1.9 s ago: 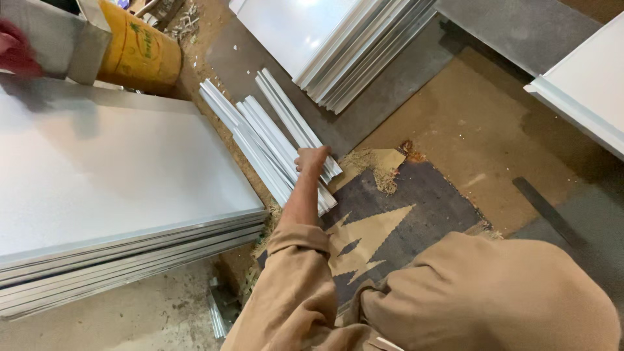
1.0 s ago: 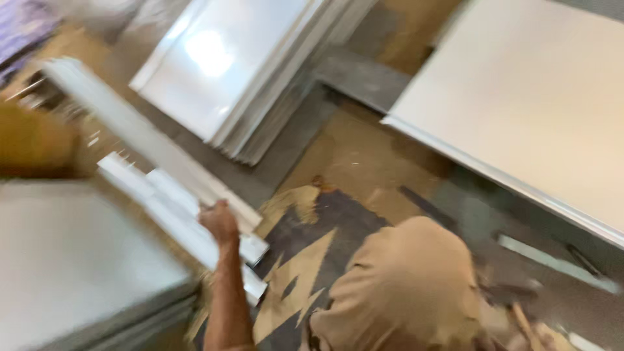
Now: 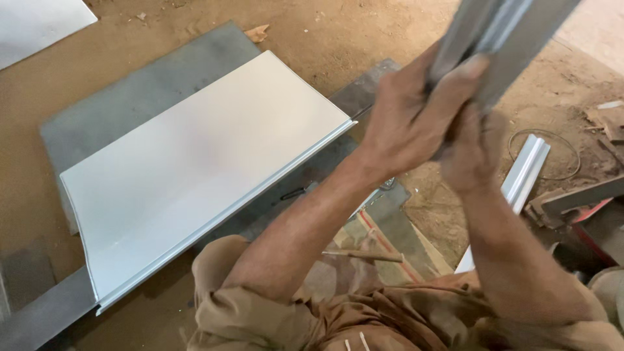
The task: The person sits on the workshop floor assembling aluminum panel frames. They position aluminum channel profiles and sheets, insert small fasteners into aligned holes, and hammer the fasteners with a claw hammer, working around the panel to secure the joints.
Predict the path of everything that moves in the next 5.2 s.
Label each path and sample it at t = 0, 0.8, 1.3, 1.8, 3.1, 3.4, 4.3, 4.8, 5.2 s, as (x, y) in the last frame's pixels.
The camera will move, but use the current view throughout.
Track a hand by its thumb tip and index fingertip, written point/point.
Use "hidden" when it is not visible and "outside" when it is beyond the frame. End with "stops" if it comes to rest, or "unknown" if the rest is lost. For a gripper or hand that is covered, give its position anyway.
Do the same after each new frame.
aluminum channel profile: (497, 44) (390, 154) (353, 61) outside outside (367, 163) (336, 125) (305, 114) (373, 140)
aluminum channel profile: (497, 44) (390, 154) (353, 61) outside outside (367, 163) (336, 125) (305, 114) (373, 140)
aluminum channel profile: (497, 44) (390, 154) (352, 62) outside outside (367, 163) (344, 130) (461, 117) (463, 154)
left hand: (474, 64)/(474, 33) (349, 183)/(338, 185) (298, 8)/outside (421, 73)/(414, 63) (456, 14)/outside (362, 172)/(363, 181) (342, 130)/(333, 117) (297, 101)/(316, 96) (358, 185)/(384, 189)
right hand: (470, 100)/(436, 84) (352, 218)/(347, 220) (420, 125)/(417, 119) (446, 57)/(429, 64) (479, 42)/(450, 41) (361, 207)/(356, 217) (377, 217)/(374, 193) (434, 187)/(457, 181) (454, 159)/(451, 159)

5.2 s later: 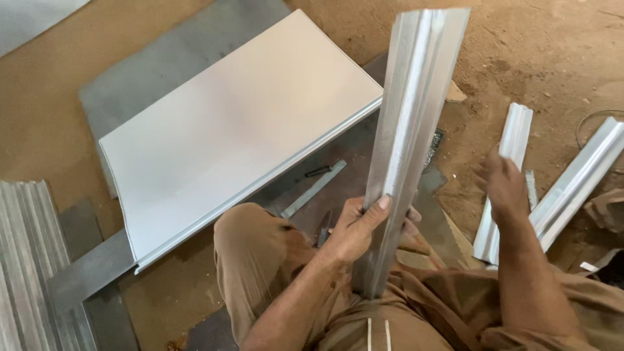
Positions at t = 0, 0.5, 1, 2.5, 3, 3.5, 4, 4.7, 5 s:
aluminum channel profile: (405, 146) (405, 181) (374, 190) (389, 149) (208, 124) (180, 143) (179, 161) (237, 144) (236, 145)
aluminum channel profile: (405, 146) (415, 190) (367, 200) (376, 161) (192, 127) (173, 140) (152, 160) (173, 155) (173, 155)
green and gray flat metal strip: (314, 189) (314, 189) (314, 189) (314, 189) (314, 189) (314, 189) (314, 189) (322, 187) (332, 192)
left hand: (384, 194)/(411, 196) (398, 210)/(410, 205) (395, 162)/(403, 180) (353, 227)/(370, 224) (225, 144)/(245, 165) (211, 181)/(171, 176) (198, 184)/(160, 183) (248, 166)/(234, 147) (264, 184)/(253, 154)
right hand: (494, 157)/(490, 155) (506, 7)/(399, 91) (441, 33)/(378, 112) (433, 95)/(369, 124) (337, 192)/(330, 184) unknown

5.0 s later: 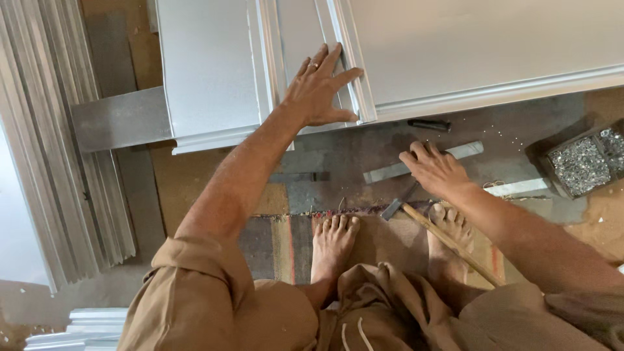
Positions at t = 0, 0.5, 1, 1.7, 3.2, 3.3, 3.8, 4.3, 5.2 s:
aluminum channel profile: (345, 44) (410, 20) outside (412, 17) (426, 10) (423, 10) (422, 12) (423, 33) (420, 19)
green and gray flat metal strip: (424, 163) (423, 177) (489, 84) (503, 83) (522, 49) (519, 47) (584, 25) (514, 73) (504, 77)
left hand: (354, 120)/(360, 68) (413, 122)/(418, 71) (373, 134)/(387, 87) (402, 122)/(410, 68) (413, 125)/(422, 69) (413, 125)/(422, 68) (414, 124)/(423, 66) (415, 124)/(423, 67) (410, 131)/(417, 70)
right hand: (419, 170)/(411, 159) (441, 176)/(429, 165) (496, 93)/(490, 79) (517, 80)/(510, 72) (526, 54)/(522, 58) (525, 52)/(519, 55) (603, 9)/(600, 15) (535, 63)/(522, 61) (510, 73)/(502, 68)

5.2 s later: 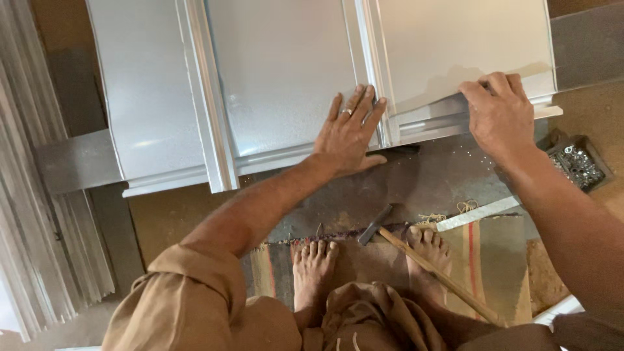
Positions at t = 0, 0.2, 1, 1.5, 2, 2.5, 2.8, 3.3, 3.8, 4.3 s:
aluminum channel profile: (372, 59) (374, 44) (381, 86) (381, 86) (381, 86) (379, 105) (342, 106) stops
green and gray flat metal strip: (468, 99) (470, 97) (388, 182) stops
wooden-handled hammer: (427, 265) (427, 265) (427, 265) (427, 265) (427, 265) (427, 265) (427, 265) (415, 249) (454, 147) (441, 134)
left hand: (380, 157)/(382, 98) (363, 142)/(381, 98) (363, 146)/(380, 102) (364, 137)/(382, 99) (368, 133)/(383, 102) (364, 131)/(381, 84) (364, 136)/(380, 101) (366, 143)/(382, 117) (368, 136)/(380, 112) (372, 135)/(383, 110)
right hand: (471, 98)/(463, 93) (473, 103)/(465, 98) (546, 189)/(551, 182) (596, 209)/(595, 216) (450, 168)/(452, 165) (394, 115)/(396, 115) (409, 158)/(411, 157) (420, 256)/(431, 244) (461, 171)/(482, 174) (459, 160)/(481, 164)

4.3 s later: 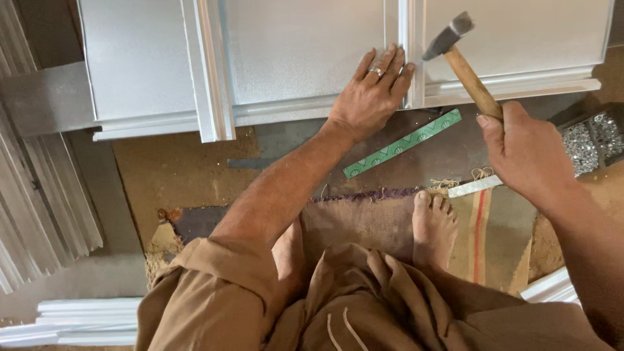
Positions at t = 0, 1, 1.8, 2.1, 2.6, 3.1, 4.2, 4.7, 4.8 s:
wooden-handled hammer: (478, 90) (512, 77) (590, 133) (485, 170) (435, 219) (435, 219) (435, 219) (430, 217) (431, 214)
short dark steel punch: hidden hidden hidden hidden (425, 114) (348, 97) (354, 105) outside outside
left hand: (391, 92)/(408, 64) (394, 88)/(402, 66) (394, 85)/(401, 64) (394, 98)/(408, 65) (418, 124)/(421, 106) (344, 91)/(342, 85) (348, 103)/(348, 93) outside outside
right hand: (487, 122)/(508, 128) (520, 104)/(514, 124) (509, 121)/(523, 129) (477, 195)/(480, 205) (464, 204)/(451, 197) (443, 161)/(437, 160) (416, 160)/(415, 158) (437, 230)/(449, 208) (439, 225)/(452, 207)

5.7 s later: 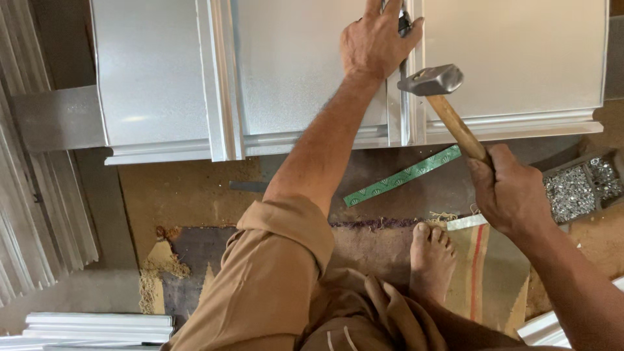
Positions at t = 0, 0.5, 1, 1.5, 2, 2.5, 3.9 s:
green and gray flat metal strip: (403, 176) (403, 176) (403, 176) (403, 176) (403, 176) (403, 176) (451, 191)
wooden-handled hammer: (460, 132) (466, 113) (459, 114) (512, 124) (469, 138) (570, 190) (433, 237)
short dark steel punch: (404, 21) (400, 20) (387, 52) (393, 76) (397, 102) (351, 65) hidden
left hand: (419, 23)/(398, 2) (416, 24)/outside (391, 49)/(395, 43) (397, 76)/(401, 67) (407, 106)/(411, 87) (365, 61)/(363, 53) (289, 107)/(284, 94)
right hand: (467, 159)/(478, 156) (474, 143)/(484, 143) (467, 141)/(480, 142) (500, 155)/(521, 153) (475, 183)/(491, 184) (527, 183)/(532, 183) (472, 238)/(474, 232)

